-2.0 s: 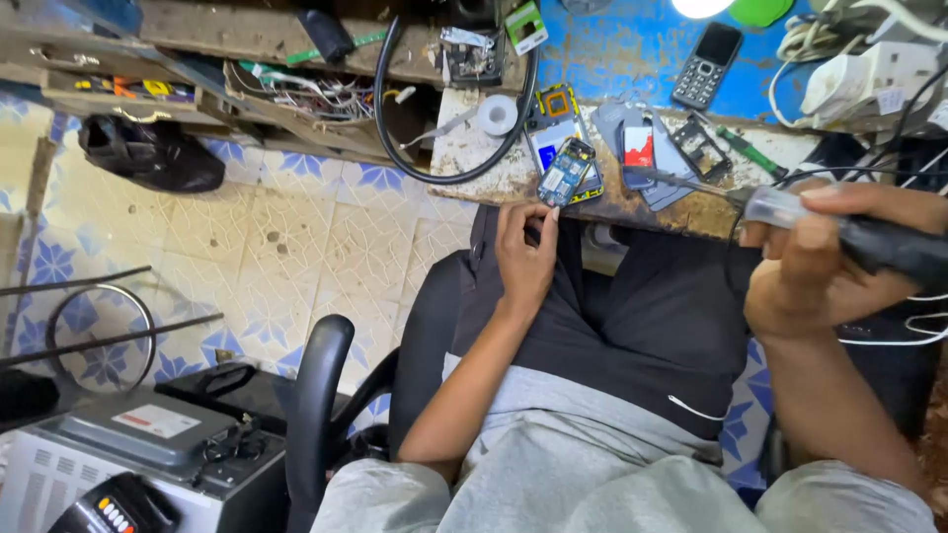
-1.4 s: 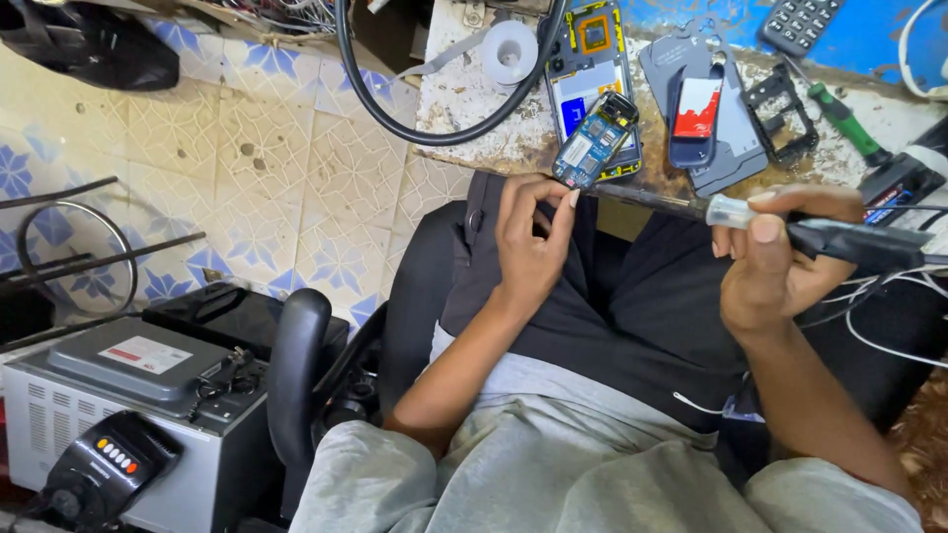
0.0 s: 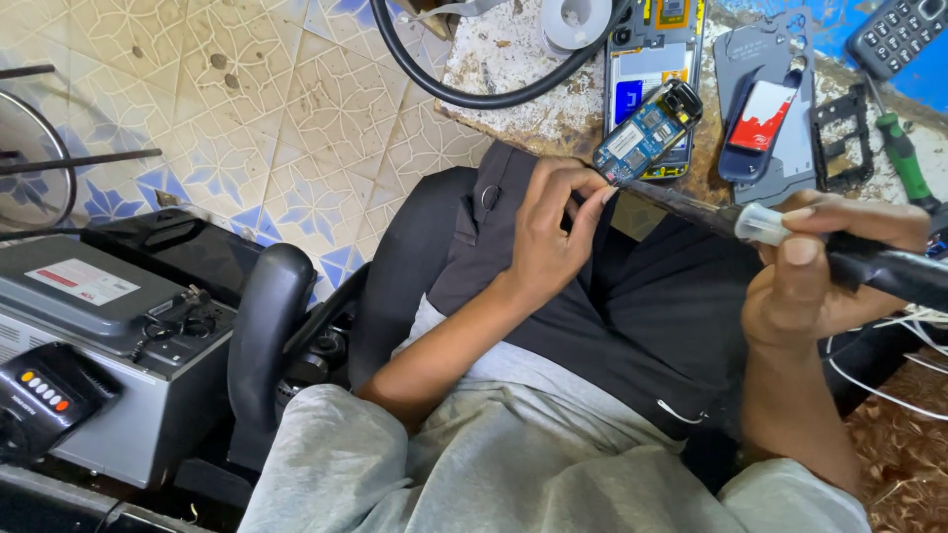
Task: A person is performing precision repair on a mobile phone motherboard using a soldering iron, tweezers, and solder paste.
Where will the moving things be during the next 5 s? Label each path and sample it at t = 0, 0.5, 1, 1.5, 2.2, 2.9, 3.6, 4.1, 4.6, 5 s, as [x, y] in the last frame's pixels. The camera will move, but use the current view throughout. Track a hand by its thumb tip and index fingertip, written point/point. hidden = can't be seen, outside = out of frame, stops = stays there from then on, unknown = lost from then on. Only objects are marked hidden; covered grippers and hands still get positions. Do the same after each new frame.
soldering iron with black handle: [770, 228] [750, 206] [739, 203] [734, 205] [727, 215] [730, 214] [734, 211] [739, 205] stops
right hand: [804, 238]/[816, 223] [779, 204]/[798, 190] [766, 196]/[781, 188] [759, 202]/[779, 188] [746, 225]/[756, 205] [752, 220]/[766, 202] [753, 220]/[772, 198] [764, 200]/[779, 188] [764, 202]/[783, 184] [756, 202]/[771, 188]

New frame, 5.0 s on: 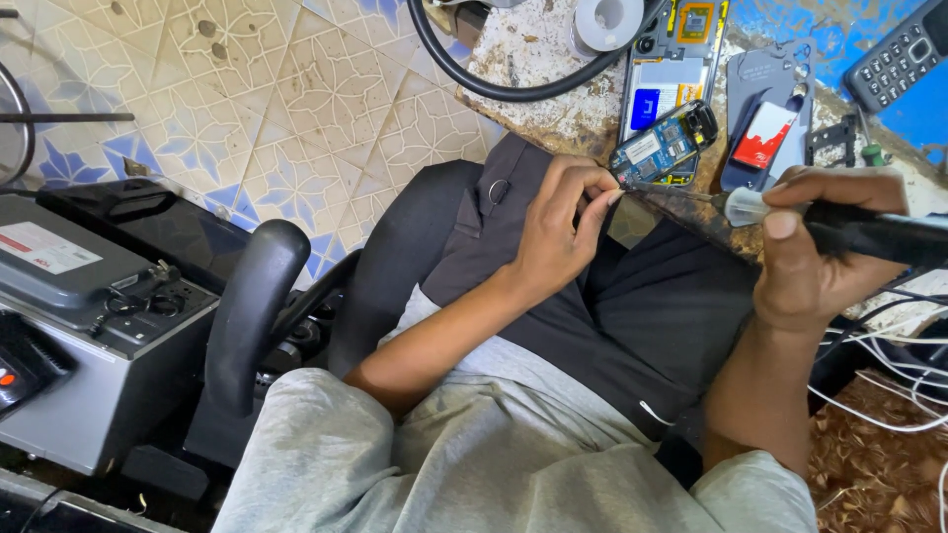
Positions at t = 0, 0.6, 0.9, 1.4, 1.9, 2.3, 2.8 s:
soldering iron with black handle: [754, 209] [765, 195] [776, 193] [768, 195] [767, 195] [760, 204] [841, 285]
left hand: [612, 192]/[615, 186] [608, 192]/[612, 189] [606, 192]/[612, 187] [605, 193]/[610, 190] [604, 194]/[611, 189] [604, 194]/[610, 192] [578, 165]/[577, 162]
right hand: [777, 208]/[786, 197] [787, 198]/[796, 177] [804, 200]/[811, 179] [793, 196]/[800, 180] [791, 196]/[793, 185] [782, 211]/[785, 195] [883, 321]/[875, 294]

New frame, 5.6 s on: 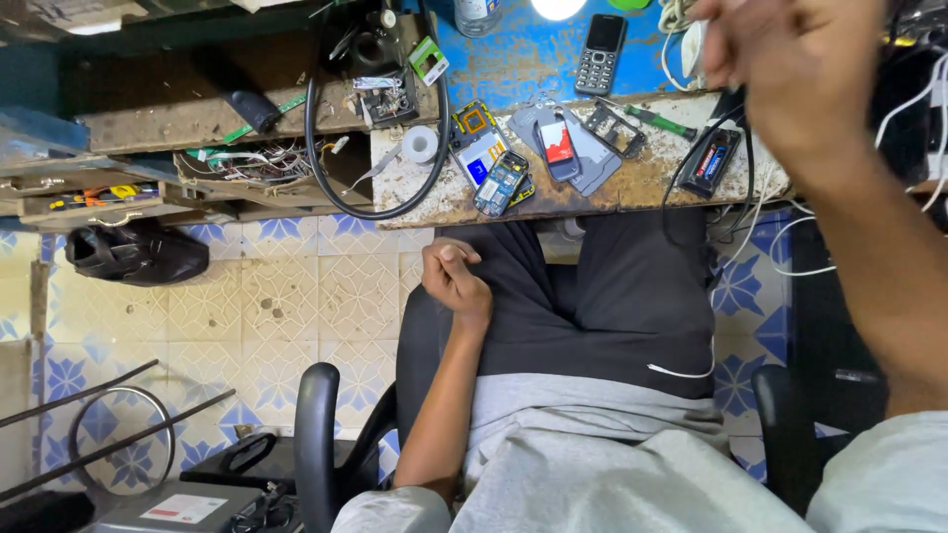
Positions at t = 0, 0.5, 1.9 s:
left hand: [442, 248]/[464, 257] [466, 240]/[473, 232] [388, 28]/[373, 2]
right hand: [695, 18]/[677, 51] [651, 127]/[641, 107] [583, 302]/[568, 306]

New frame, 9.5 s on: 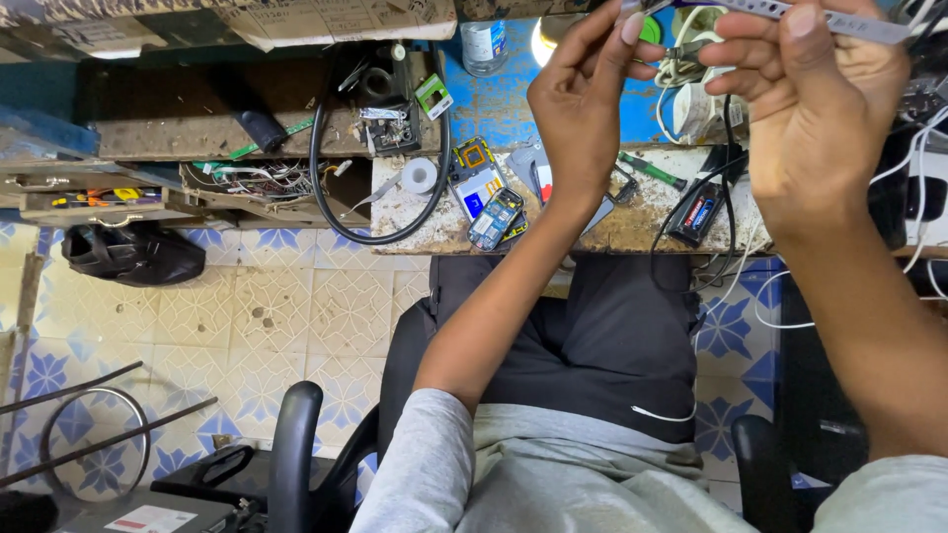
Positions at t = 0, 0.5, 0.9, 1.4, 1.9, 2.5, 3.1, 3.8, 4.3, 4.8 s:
metal tweezers: [792, 13] [758, 62] [707, 133] [637, 151] [550, 115] [560, 149] [560, 149] hidden hidden hidden
tiny wired phone component: hidden hidden [615, 116] [540, 142] [531, 192] [521, 245] [543, 261] [542, 272] [531, 274] [530, 276]
left hand: [630, 36]/[627, 3] [617, 60]/[588, 18] [597, 140]/[601, 99] [526, 153]/[533, 137] [472, 207]/[485, 203] [510, 247]/[497, 222] [527, 264]/[520, 234] [524, 276]/[527, 264] [522, 277]/[528, 282] [520, 282]/[526, 276]
right hand: [794, 12]/outside [778, 60]/[752, 45] [727, 133]/[701, 124] [656, 151]/[643, 146] [573, 146]/[556, 129] [534, 247]/[535, 237] [554, 267]/[553, 256] [550, 264]/[552, 264] [542, 274]/[545, 273] [541, 280]/[546, 280]

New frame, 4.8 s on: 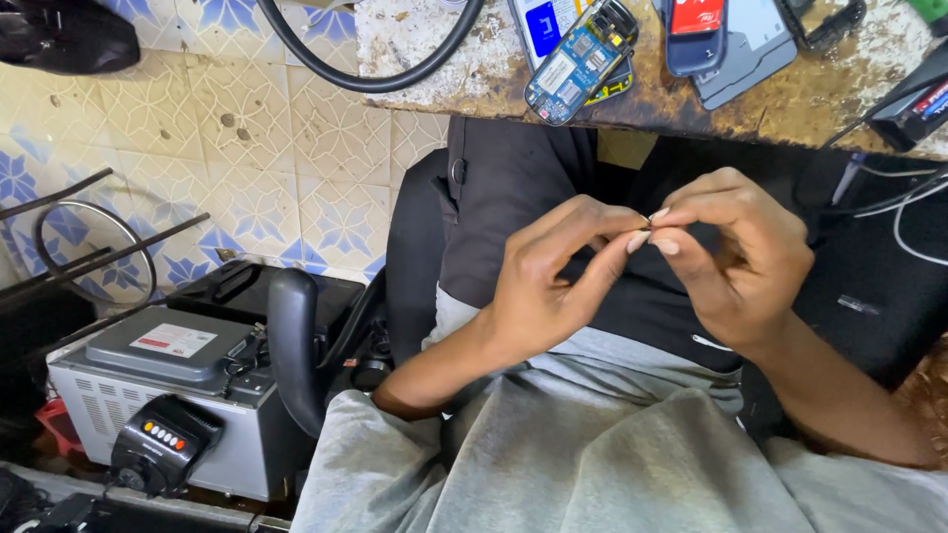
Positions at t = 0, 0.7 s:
tiny wired phone component: [649, 222] [591, 183]
left hand: [635, 242]/[645, 228] [569, 186]/[583, 186]
right hand: [667, 231]/[668, 222] [605, 189]/[609, 185]

